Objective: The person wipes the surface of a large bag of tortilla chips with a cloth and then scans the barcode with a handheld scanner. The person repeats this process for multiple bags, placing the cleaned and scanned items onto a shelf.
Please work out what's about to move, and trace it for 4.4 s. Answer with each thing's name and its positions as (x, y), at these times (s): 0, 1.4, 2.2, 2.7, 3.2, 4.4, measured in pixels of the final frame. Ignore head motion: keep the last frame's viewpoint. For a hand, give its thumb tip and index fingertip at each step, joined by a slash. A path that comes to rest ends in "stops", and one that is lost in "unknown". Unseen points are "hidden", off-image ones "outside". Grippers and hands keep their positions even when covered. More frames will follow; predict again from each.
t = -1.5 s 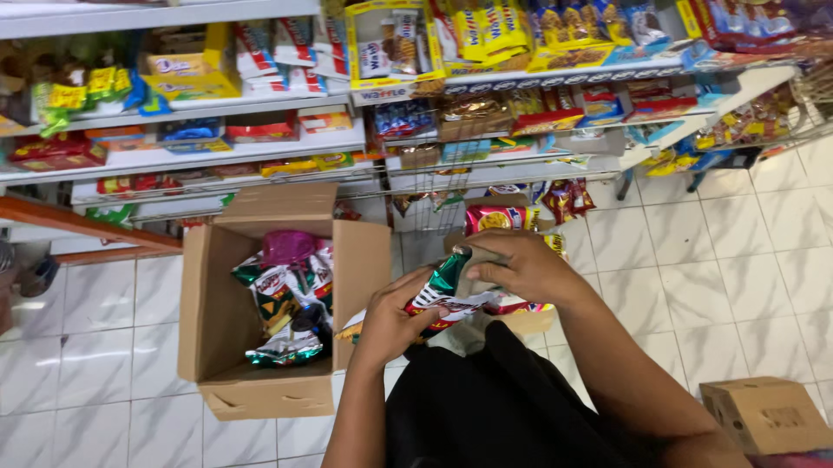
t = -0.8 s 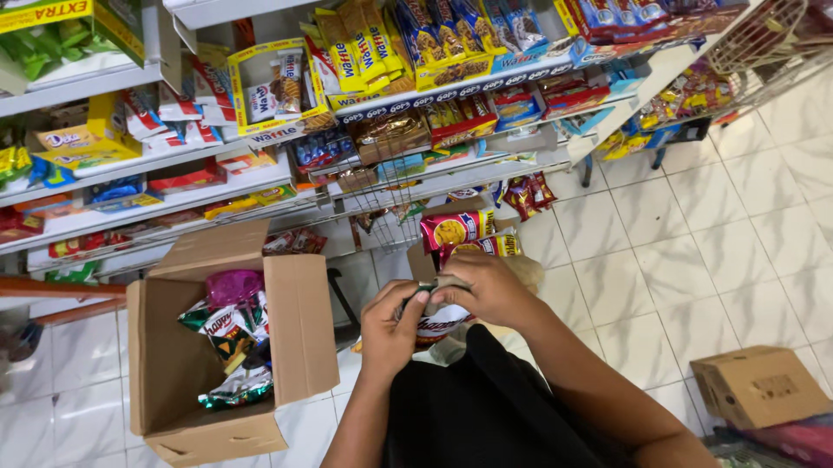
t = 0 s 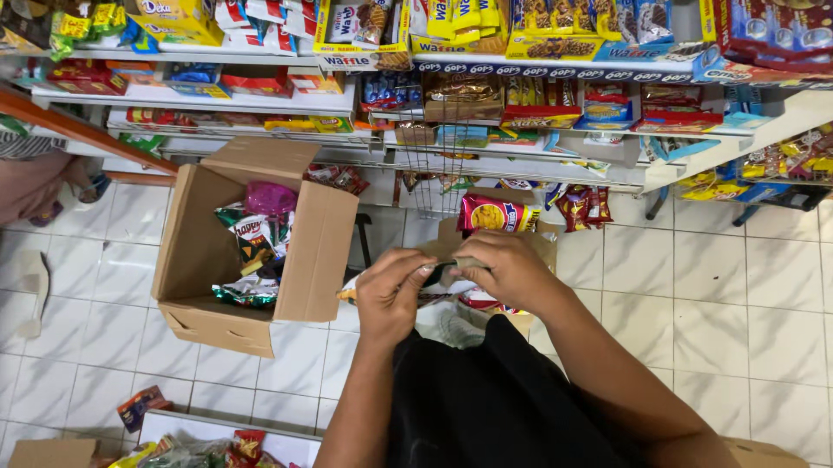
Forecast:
green and white Happy Tos tortilla chips bag: (436, 286) (464, 268) (450, 206) (443, 213) (454, 230) (413, 230)
beige cloth: (465, 268) (541, 235) (490, 166) (437, 179) (455, 172) (433, 235)
left hand: (428, 267)/(429, 260) (441, 248)/(443, 239) (402, 171)/(414, 171) (421, 222)/(424, 203) (456, 195)/(461, 177) (411, 224)/(412, 202)
right hand: (455, 276)/(459, 263) (541, 238)/(546, 235) (528, 173)/(499, 162) (460, 196)/(496, 200) (475, 180)/(476, 202) (426, 220)/(443, 214)

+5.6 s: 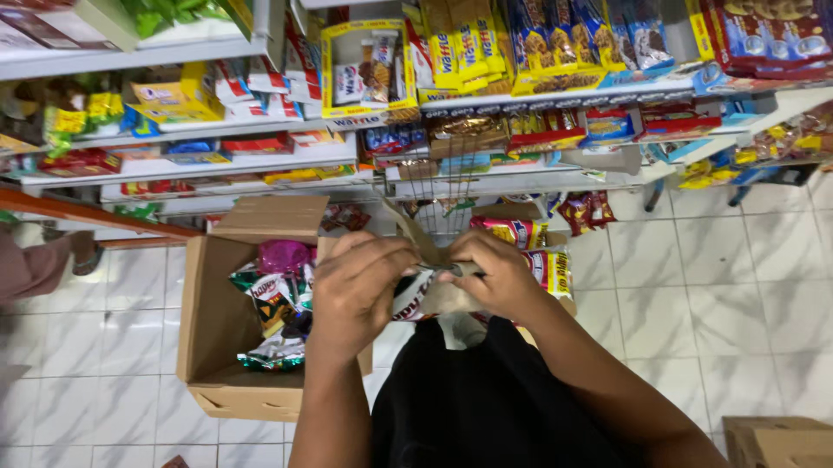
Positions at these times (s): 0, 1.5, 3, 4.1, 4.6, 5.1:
green and white Happy Tos tortilla chips bag: (416, 291) (535, 271) (544, 194) (413, 163) (388, 231) (373, 213)
beige cloth: (436, 266) (535, 283) (618, 202) (472, 242) (440, 199) (375, 171)
left hand: (402, 263)/(413, 255) (543, 251)/(544, 245) (542, 234)/(540, 204) (385, 175)/(389, 153) (353, 197)/(384, 200) (378, 206)/(404, 214)
right hand: (442, 279)/(456, 260) (511, 286)/(540, 242) (530, 246)/(565, 207) (480, 242)/(490, 208) (495, 213)/(473, 193) (366, 267)/(389, 196)

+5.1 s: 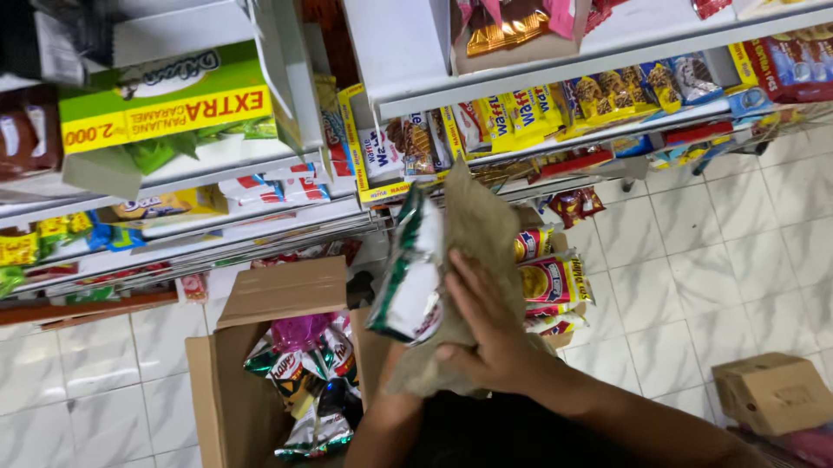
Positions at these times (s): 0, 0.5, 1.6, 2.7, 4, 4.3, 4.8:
green and white Happy Tos tortilla chips bag: (413, 273) (354, 388) outside outside outside outside outside
beige cloth: (471, 273) (448, 410) (403, 386) (191, 360) stops
left hand: (416, 265)/(446, 270) (346, 349)/(374, 347) outside outside outside outside outside
right hand: (433, 348)/(449, 269) (437, 423)/(426, 340) (481, 362)/(483, 378) outside/(257, 444) (384, 457)/(387, 461) (312, 454)/(302, 453) outside

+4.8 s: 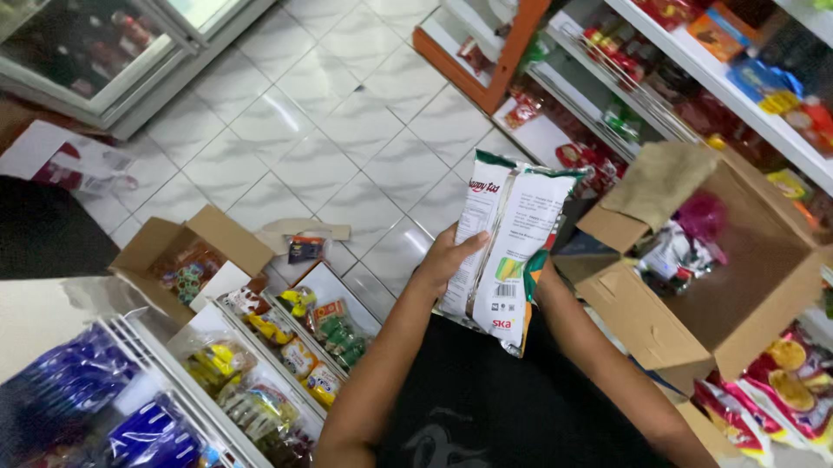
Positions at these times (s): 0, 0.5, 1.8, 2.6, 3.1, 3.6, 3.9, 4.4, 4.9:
green and white Happy Tos tortilla chips bag: (508, 250) (443, 183) (390, 104) (410, 111) (402, 104) (402, 96) (346, 71) (339, 122) (388, 133)
green and white checkered towel: (460, 261) (392, 172) (427, 51) (444, 57) (438, 47) (439, 31) (429, 16) (379, 68) (426, 89)
left hand: (484, 235)/(490, 223) (413, 177)/(430, 178) (384, 111)/(371, 112) (416, 116)/(393, 107) (404, 115)/(383, 106) (403, 79)/(383, 52) (338, 65)/(308, 60) (354, 109)/(325, 89) (404, 123)/(387, 107)
right hand: (512, 222)/(494, 221) (454, 163)/(440, 170) (454, 28)/(430, 33) (447, 38)/(435, 41) (441, 26)/(429, 29) (435, 7)/(433, 13) outside (386, 63)/(385, 65) (430, 89)/(428, 81)

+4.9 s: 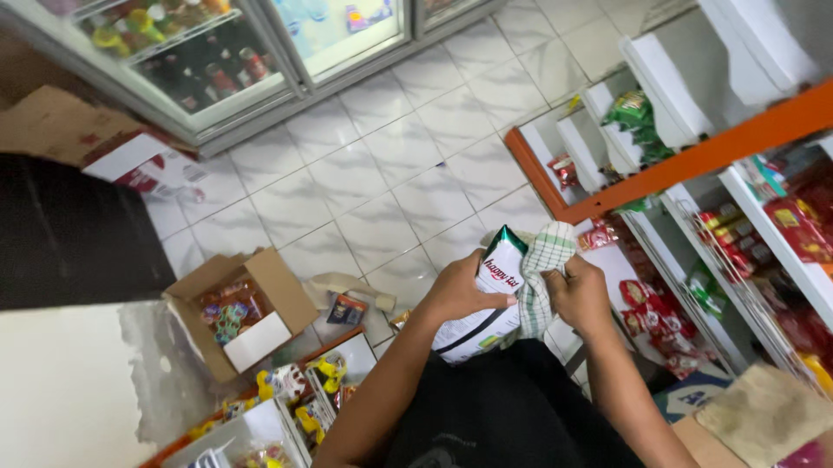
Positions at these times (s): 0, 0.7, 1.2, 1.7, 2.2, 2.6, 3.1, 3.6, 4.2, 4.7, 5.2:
green and white Happy Tos tortilla chips bag: (488, 299) (575, 356) (640, 459) (600, 445) (600, 381) (595, 375) (729, 349) (748, 343) (773, 326) (829, 386) (811, 446)
green and white checkered towel: (543, 273) (623, 355) outside outside (631, 422) (629, 412) (737, 460) (731, 354) outside outside outside
left hand: (511, 303)/(493, 267) (604, 373)/(592, 323) outside/(670, 447) outside/(659, 456) (610, 409)/(629, 384) (610, 407)/(633, 385) (748, 348)/(749, 326) (762, 347)/(750, 322) (791, 345)/(786, 308) outside (820, 462)/(827, 453)
right hand: (544, 270)/(543, 259) (634, 342)/(632, 333) outside outside (655, 427)/(652, 424) (654, 412)/(647, 408) (760, 454)/(772, 459) (739, 354)/(724, 352) outside outside outside

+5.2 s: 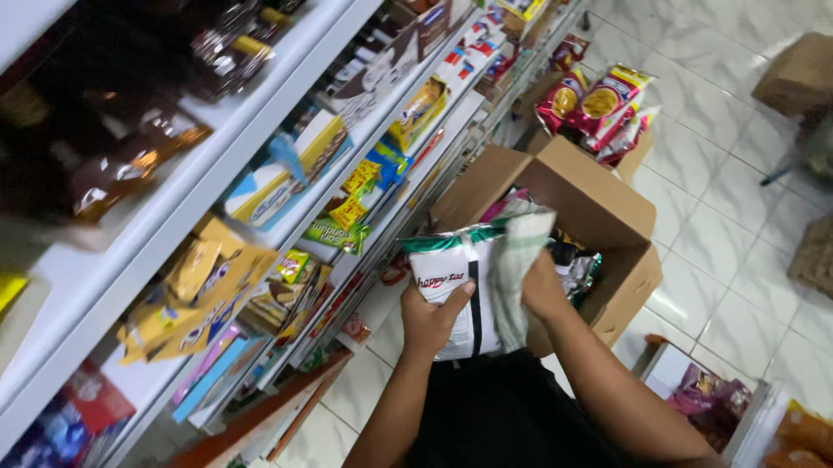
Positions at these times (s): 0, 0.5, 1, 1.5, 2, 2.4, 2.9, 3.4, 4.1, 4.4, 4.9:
green and white Happy Tos tortilla chips bag: (458, 289) (485, 292) (600, 259) (702, 268) (767, 222) (783, 155) (768, 107) (723, 38) outside outside outside
green and white checkered towel: (521, 273) (520, 327) (605, 308) (695, 283) (781, 272) (796, 216) outside (800, 94) (756, 7) outside outside
left hand: (470, 285)/(456, 268) (487, 286)/(477, 270) (608, 255)/(591, 244) (733, 295)/(701, 264) (762, 223)/(742, 214) (781, 155)/(748, 143) (783, 114)/(751, 109) (738, 43)/(705, 45) outside outside outside
right hand: (503, 254)/(500, 236) (524, 322)/(525, 290) (627, 302)/(636, 257) (699, 257)/(681, 247) (781, 245)/(758, 230) (803, 194)/(781, 202) outside/(804, 134) (829, 77)/(801, 72) outside outside outside

